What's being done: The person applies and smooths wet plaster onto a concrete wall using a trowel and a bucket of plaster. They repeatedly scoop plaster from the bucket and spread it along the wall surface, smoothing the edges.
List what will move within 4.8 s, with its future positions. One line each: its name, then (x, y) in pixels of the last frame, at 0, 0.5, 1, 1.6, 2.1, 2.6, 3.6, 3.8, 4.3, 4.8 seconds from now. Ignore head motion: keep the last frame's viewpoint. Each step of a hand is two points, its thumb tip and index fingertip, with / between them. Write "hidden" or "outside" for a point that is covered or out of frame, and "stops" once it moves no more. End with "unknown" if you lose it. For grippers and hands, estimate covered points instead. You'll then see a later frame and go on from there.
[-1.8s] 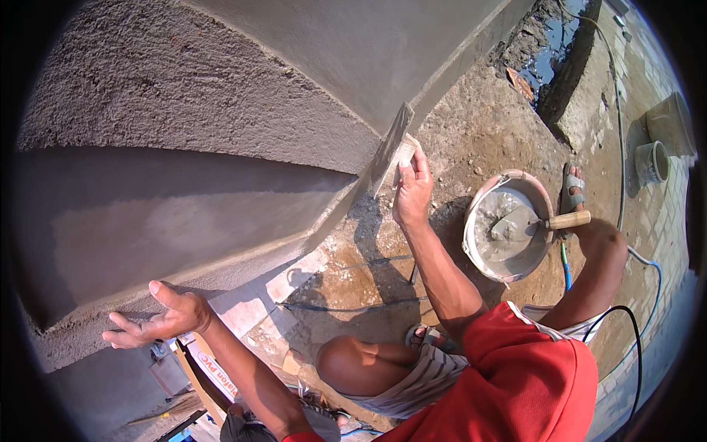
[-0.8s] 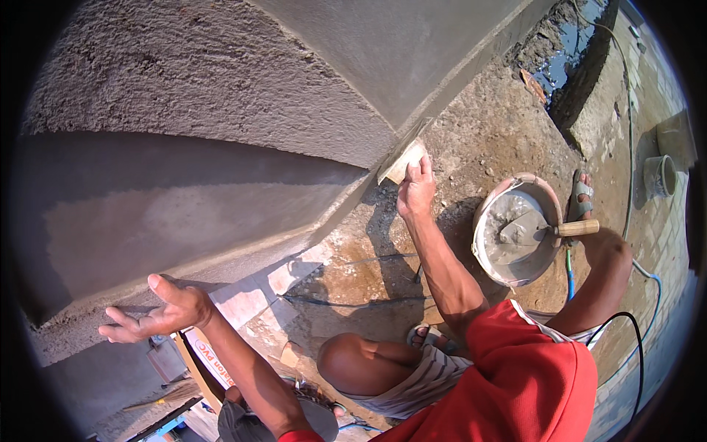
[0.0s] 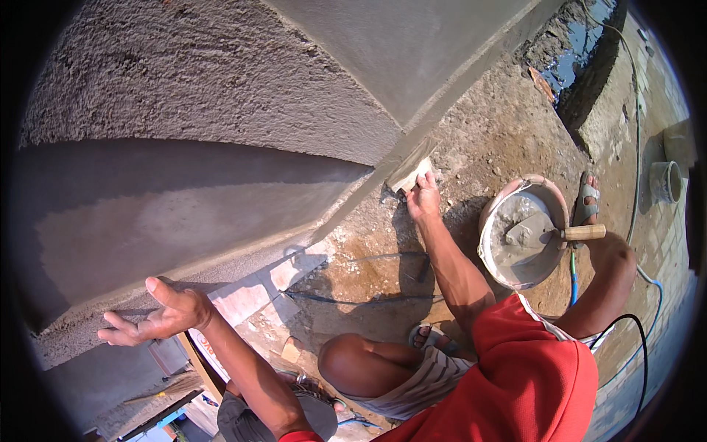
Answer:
rectangular plastering float: (412, 167) (397, 161) (448, 150) (446, 131) (439, 129) (459, 135) (463, 123) (472, 117) (460, 117) (459, 105)
right hand: (419, 173)/(422, 161) (408, 174)/(412, 155) (456, 161)/(459, 148) (455, 140)/(457, 129) (445, 132)/(450, 121) (461, 143)/(465, 131) (470, 133)/(466, 115) (479, 125)/(478, 113) (470, 123)/(468, 114) (463, 108)/(468, 96)

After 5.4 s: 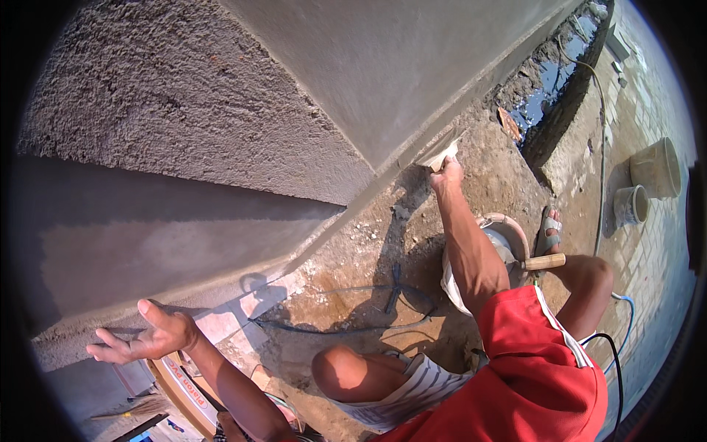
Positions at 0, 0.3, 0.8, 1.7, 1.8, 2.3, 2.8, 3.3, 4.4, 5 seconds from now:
rectangular plastering float: (441, 150) (430, 152) (426, 149) (402, 181) (400, 182) (424, 167) (401, 193) (388, 192) (446, 140) (444, 126)
right hand: (449, 152)/(447, 143) (437, 155)/(438, 145) (432, 151)/(436, 138) (408, 188)/(412, 178) (407, 188)/(411, 177) (427, 179)/(431, 158) (411, 200)/(413, 191) (395, 196)/(398, 182) (455, 140)/(453, 132) (453, 128)/(456, 119)

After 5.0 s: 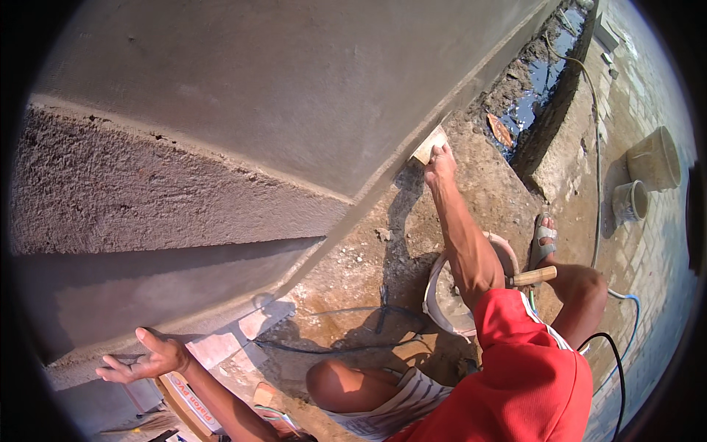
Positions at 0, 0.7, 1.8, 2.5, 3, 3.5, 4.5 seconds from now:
rectangular plastering float: (430, 143) (439, 149) (421, 165) (475, 128) (455, 130) (456, 107) (458, 114)
right hand: (439, 145)/(442, 135) (445, 152)/(445, 143) (430, 167)/(429, 157) (481, 136)/(476, 127) (464, 131)/(463, 124) (466, 109)/(470, 103) (464, 116)/(467, 108)

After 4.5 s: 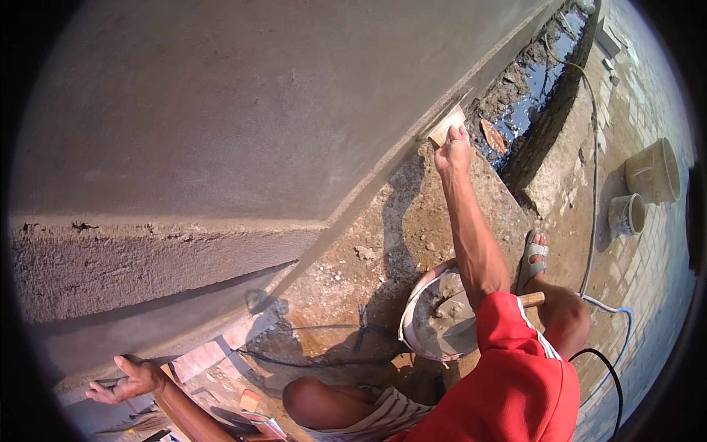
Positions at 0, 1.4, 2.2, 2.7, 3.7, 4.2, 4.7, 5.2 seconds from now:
rectangular plastering float: (446, 124) (463, 97) (452, 128) (468, 93) (426, 147) (493, 116) (651, 99) hidden
left hand: (111, 348)/(92, 380) (109, 353)/(90, 382) (107, 351)/(90, 385) (109, 353)/(89, 382) (111, 350)/(90, 377) (112, 349)/(92, 386) (161, 397)/(118, 394) (481, 422)/(453, 402)
right hand: (453, 126)/(456, 117) (474, 102)/(478, 95) (455, 128)/(459, 121) (482, 103)/(481, 93) (433, 152)/(435, 141) (501, 133)/(494, 112) (667, 126)/(656, 99) unknown

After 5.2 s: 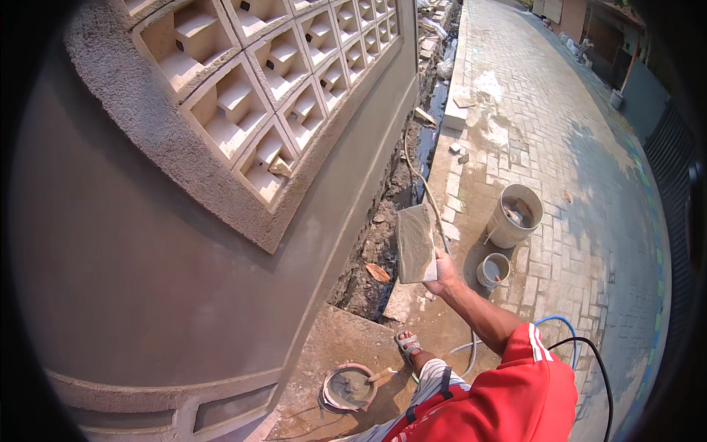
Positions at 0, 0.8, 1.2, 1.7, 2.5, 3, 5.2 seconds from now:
rectangular plastering float: (416, 243) (441, 194) (446, 144) (439, 145) (437, 242) (414, 262) (378, 288)
left hand: (339, 415)/(329, 410) outside (484, 418)/(482, 418) (408, 361)/(404, 362) (366, 329)/(366, 328) (323, 310)/(325, 310) (321, 318)/(322, 319)
right hand: (429, 246)/(415, 240) (452, 194)/(436, 191) (458, 145)/(443, 139) (451, 142)/(439, 145) (444, 236)/(435, 244) (420, 256)/(413, 262) (382, 283)/(375, 287)

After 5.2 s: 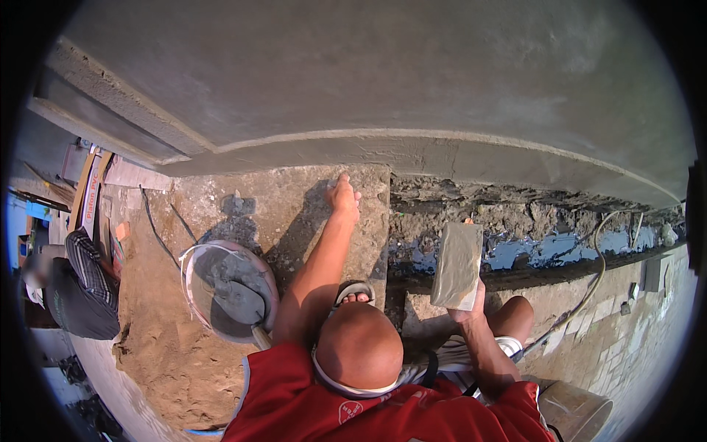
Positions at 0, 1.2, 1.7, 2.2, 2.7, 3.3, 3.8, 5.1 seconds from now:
rectangular plastering float: (458, 265) (450, 254) (432, 228) (436, 185) (434, 163) (456, 190) (449, 156) (398, 151)
left hand: (350, 175)/(348, 178) (387, 168)/(379, 157) (371, 184)/(370, 178) (376, 233)/(360, 201) (378, 237)/(360, 201) (383, 243)/(361, 204) stops
right hand: (470, 270)/(458, 259) (461, 256)/(449, 247) (438, 238)/(432, 222) (434, 195)/(437, 185) (432, 172)/(437, 168) (455, 198)/(463, 188) (452, 167)/(453, 160) (401, 161)/(406, 148)

